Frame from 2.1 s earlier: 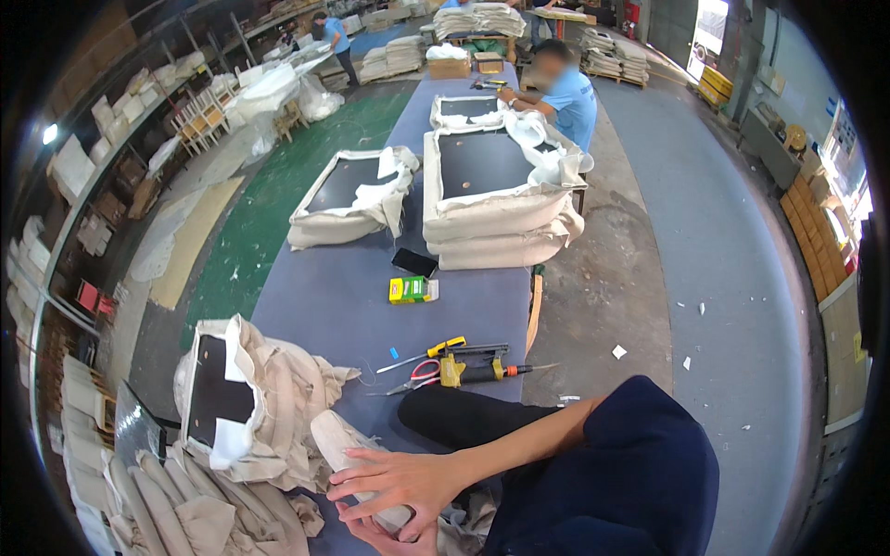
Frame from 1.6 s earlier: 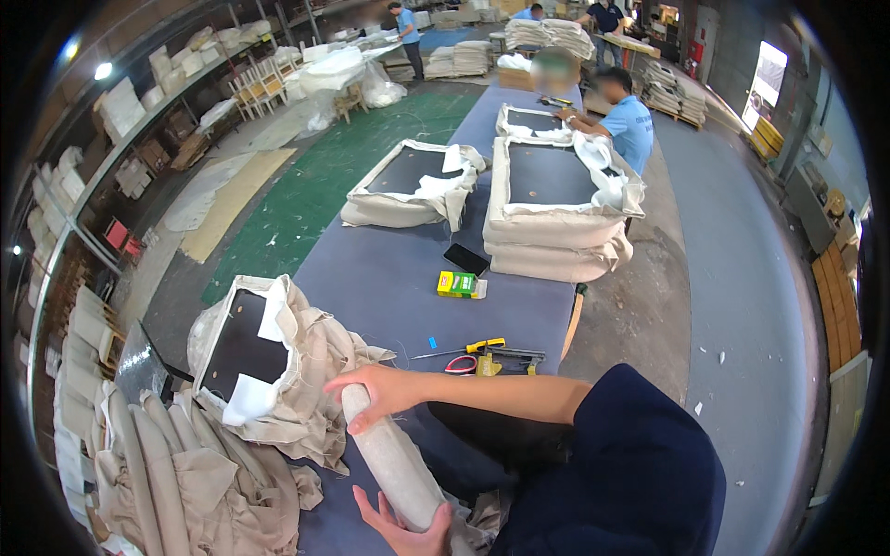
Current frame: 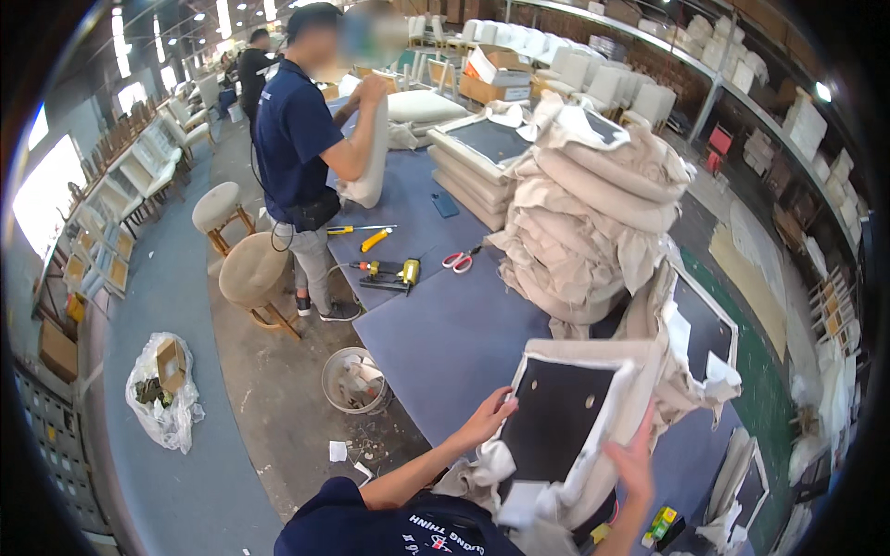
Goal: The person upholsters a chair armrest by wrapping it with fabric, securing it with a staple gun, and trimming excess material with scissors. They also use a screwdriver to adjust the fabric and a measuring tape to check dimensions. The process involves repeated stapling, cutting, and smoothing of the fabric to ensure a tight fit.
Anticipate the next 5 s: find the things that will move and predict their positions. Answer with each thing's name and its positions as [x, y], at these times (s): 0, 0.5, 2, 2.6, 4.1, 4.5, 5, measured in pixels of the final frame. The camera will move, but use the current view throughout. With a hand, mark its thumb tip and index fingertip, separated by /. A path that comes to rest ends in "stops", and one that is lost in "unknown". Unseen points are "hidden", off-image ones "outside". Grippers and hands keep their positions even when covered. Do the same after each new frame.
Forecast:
beige upholstered seat cushion: [570, 431] [537, 393] [613, 439] [595, 459] [594, 465] [563, 401] [570, 404]
yellow and black pneumatic staple gun: [585, 540] [585, 540] [585, 540] [596, 554] [628, 552] [605, 544] [607, 543]
left hand: [511, 398]/[509, 388] [589, 332]/[589, 298] [630, 441]/[634, 398] [610, 481]/[642, 437] [528, 495]/[586, 475] [531, 427]/[553, 382] [480, 423]/[469, 372]
right hand: [624, 439]/[661, 394] [489, 437]/[520, 397] [615, 509]/[632, 514] [594, 547]/[603, 547] [614, 553]/outside [602, 544]/[612, 545] [649, 419]/[647, 411]

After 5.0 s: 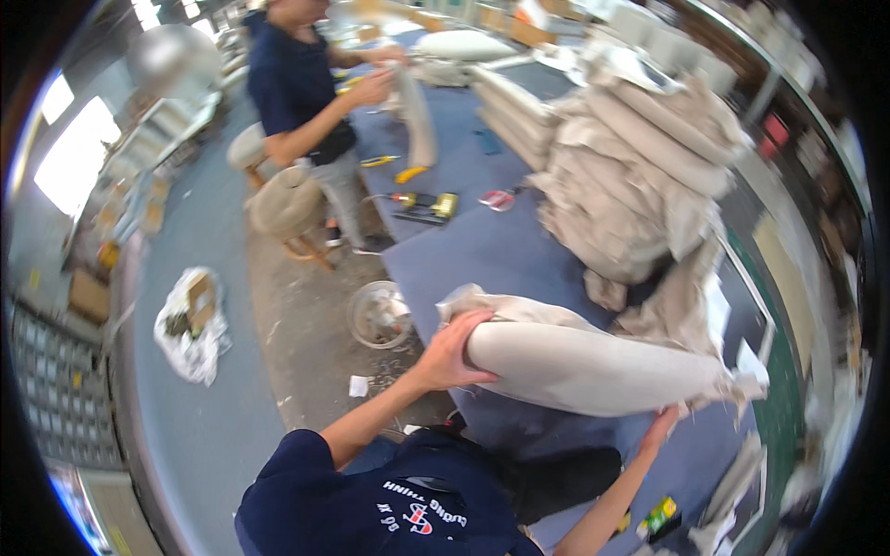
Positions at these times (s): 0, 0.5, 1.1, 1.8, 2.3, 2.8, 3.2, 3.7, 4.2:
beige upholstered seat cushion: [591, 364] [523, 358] [507, 353] [514, 351] [514, 364] [514, 369] [506, 366] [515, 367] [505, 362]
left hand: [493, 371]/[487, 314] [449, 324]/[428, 310] [527, 355]/[548, 330] [524, 353]/[546, 333] [529, 344]/[552, 328] [527, 359]/[546, 338] [531, 357]/[548, 338] [526, 355]/[544, 336] [469, 438]/[501, 442]
right hand: [667, 397]/[666, 388] [609, 385]/[604, 375] [543, 421]/[553, 420] [571, 325]/[582, 328] [524, 464]/[533, 463] [527, 470]/[532, 462] [527, 470]/[528, 461] [574, 460]/[579, 455] [609, 486]/[617, 485]

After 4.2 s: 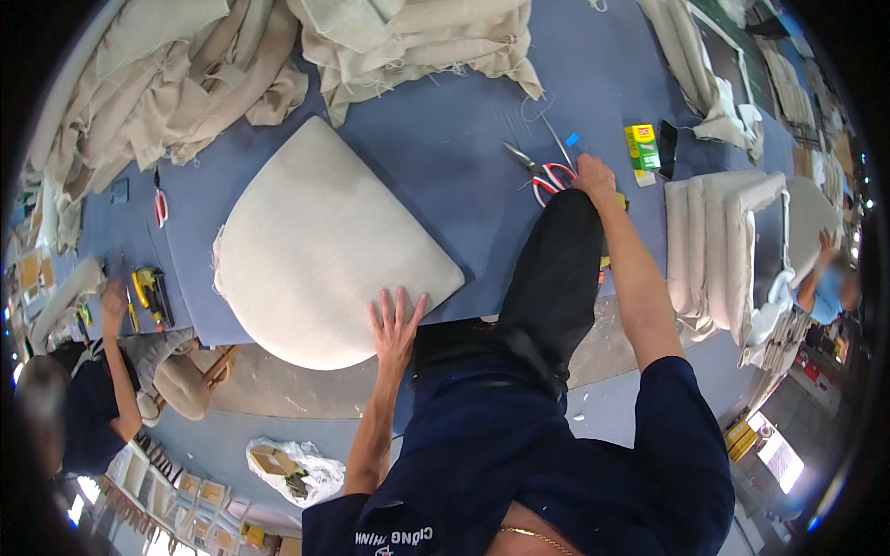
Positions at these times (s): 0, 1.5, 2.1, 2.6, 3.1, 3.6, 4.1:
beige upholstered seat cushion: [331, 247] [353, 333] [378, 305] [377, 311] [382, 318] stops
yellow and blue screwdriver: [574, 167] [626, 230] [641, 247] [585, 266] [572, 288] [562, 302] [614, 244]
left hand: [405, 321]/[423, 294] [404, 396]/[392, 291] [418, 417]/[423, 307] [424, 419]/[431, 315] [433, 418]/[447, 320] [434, 417]/[455, 329] [429, 421]/[453, 324]
right hand: [575, 177]/[582, 166] [631, 186]/[589, 180] [692, 237]/[653, 211] [678, 217]/[638, 208] [659, 236]/[626, 226] [633, 272]/[612, 254] [623, 219]/[605, 216]

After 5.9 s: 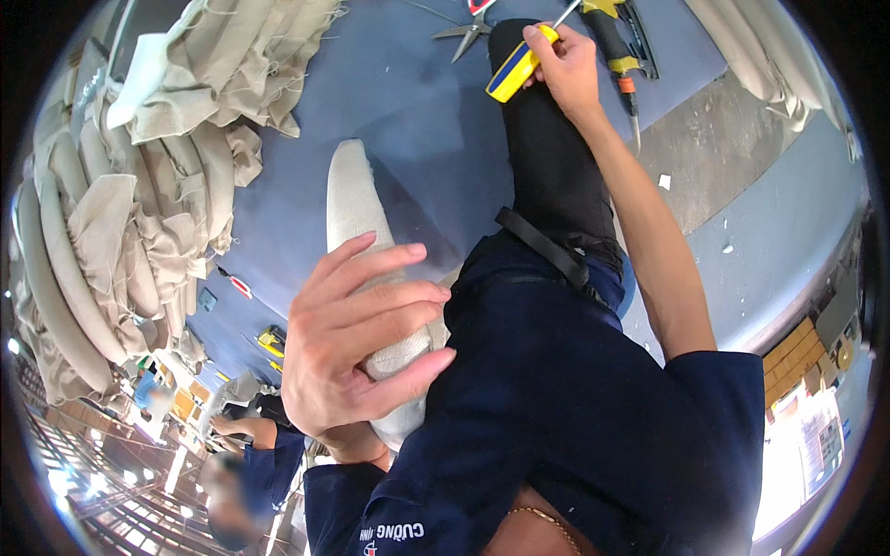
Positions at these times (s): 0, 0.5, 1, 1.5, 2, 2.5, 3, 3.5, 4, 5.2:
beige upholstered seat cushion: [378, 278] [329, 285] [318, 353] [279, 369] [265, 374] [357, 328] [352, 261] [379, 221] [369, 199] [360, 202]
yellow and blue screwdriver: [530, 54] [529, 51] [525, 46] [513, 81] [527, 81] [512, 92] stops
left hand: [441, 355]/[426, 309] [433, 376]/[427, 311] [371, 383]/[282, 357] [313, 386]/[256, 374] [285, 381]/[239, 373] [365, 372]/[370, 350] [441, 296]/[441, 270] [448, 318]/[445, 314] [315, 191]/[312, 211] [371, 175]/[340, 151]
right hand: [522, 29]/[519, 33] [529, 26]/[528, 32] [522, 26]/[524, 30] [511, 83]/[515, 59] [528, 82]/[530, 60] [291, 309]/[246, 246] [190, 192]/[207, 207] [402, 204]/[374, 196] [418, 209]/[383, 197] [321, 82]/[309, 81]

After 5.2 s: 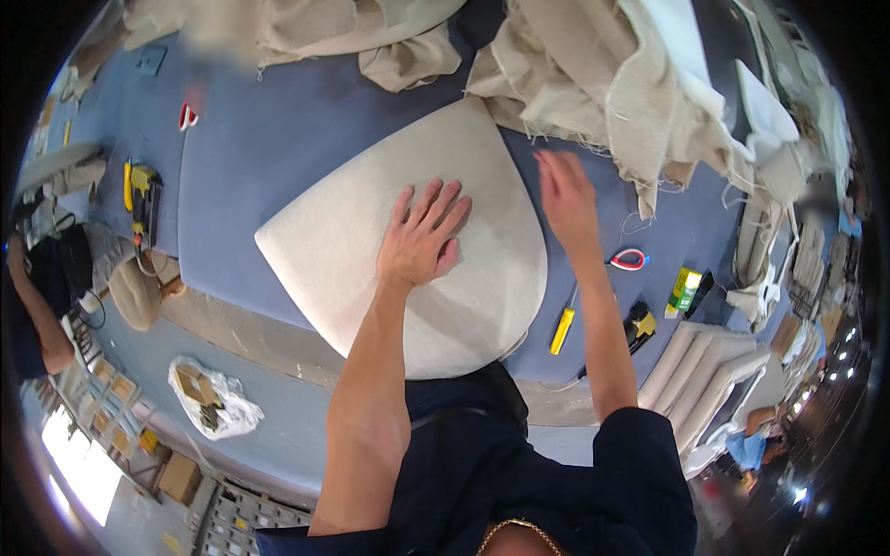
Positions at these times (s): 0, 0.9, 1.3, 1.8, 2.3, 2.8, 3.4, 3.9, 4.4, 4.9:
beige upholstered seat cushion: [414, 243] [403, 253] [407, 249] [420, 236] [426, 243] [413, 252] [395, 276] [379, 260] stops
left hand: [448, 241]/[466, 200] [452, 238]/[470, 199] [450, 235]/[469, 195] [468, 120]/[446, 94] [384, 171]/[366, 140] [350, 314]/[331, 308] [389, 278]/[368, 242] [396, 268]/[391, 222] stops
right hand: [547, 167]/[546, 153] [473, 92]/[482, 81] [481, 93]/[490, 94] [510, 203]/[509, 209] [506, 201]/[507, 209] [544, 188]/[541, 186] [528, 293]/[527, 296] [335, 139]/[346, 137] [316, 138]/[325, 135] [328, 111]/[338, 102]

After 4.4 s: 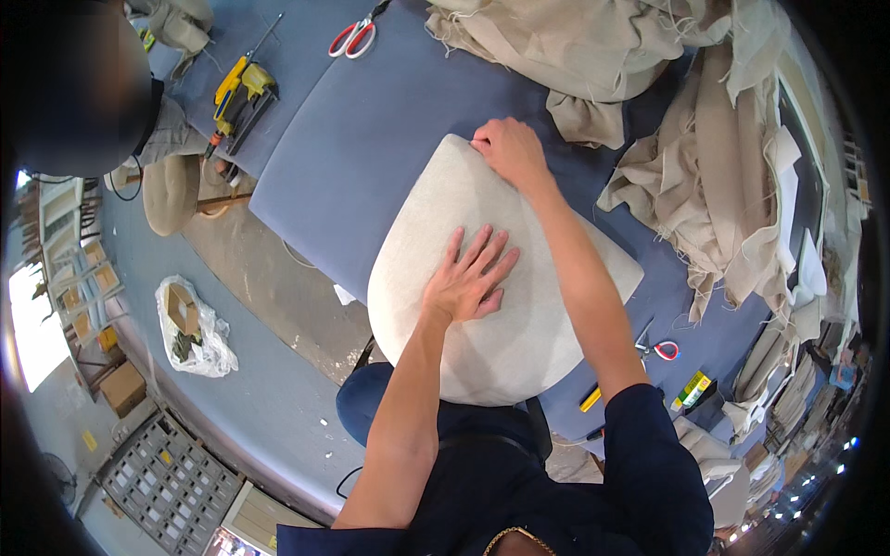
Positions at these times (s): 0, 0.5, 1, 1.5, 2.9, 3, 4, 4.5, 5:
beige upholstered seat cushion: [487, 274] [492, 273] [495, 268] [494, 259] [499, 298] [503, 297] [626, 212] [828, 187] [795, 195]
left hand: [496, 292]/[514, 251] [495, 290]/[514, 249] [497, 287]/[515, 247] [394, 303]/[379, 294] [438, 473]/[396, 442] [447, 483]/[385, 450] [481, 429]/[457, 348] [783, 351]/[793, 274] [480, 317]/[457, 238]
right hand: [475, 141]/[483, 143] [499, 123]/[507, 120] [557, 215]/[566, 196] [590, 206]/[596, 212] [624, 328]/[610, 300] [652, 335]/[643, 308] [686, 398]/[691, 365] [822, 422]/[833, 395] [635, 394]/[626, 381]

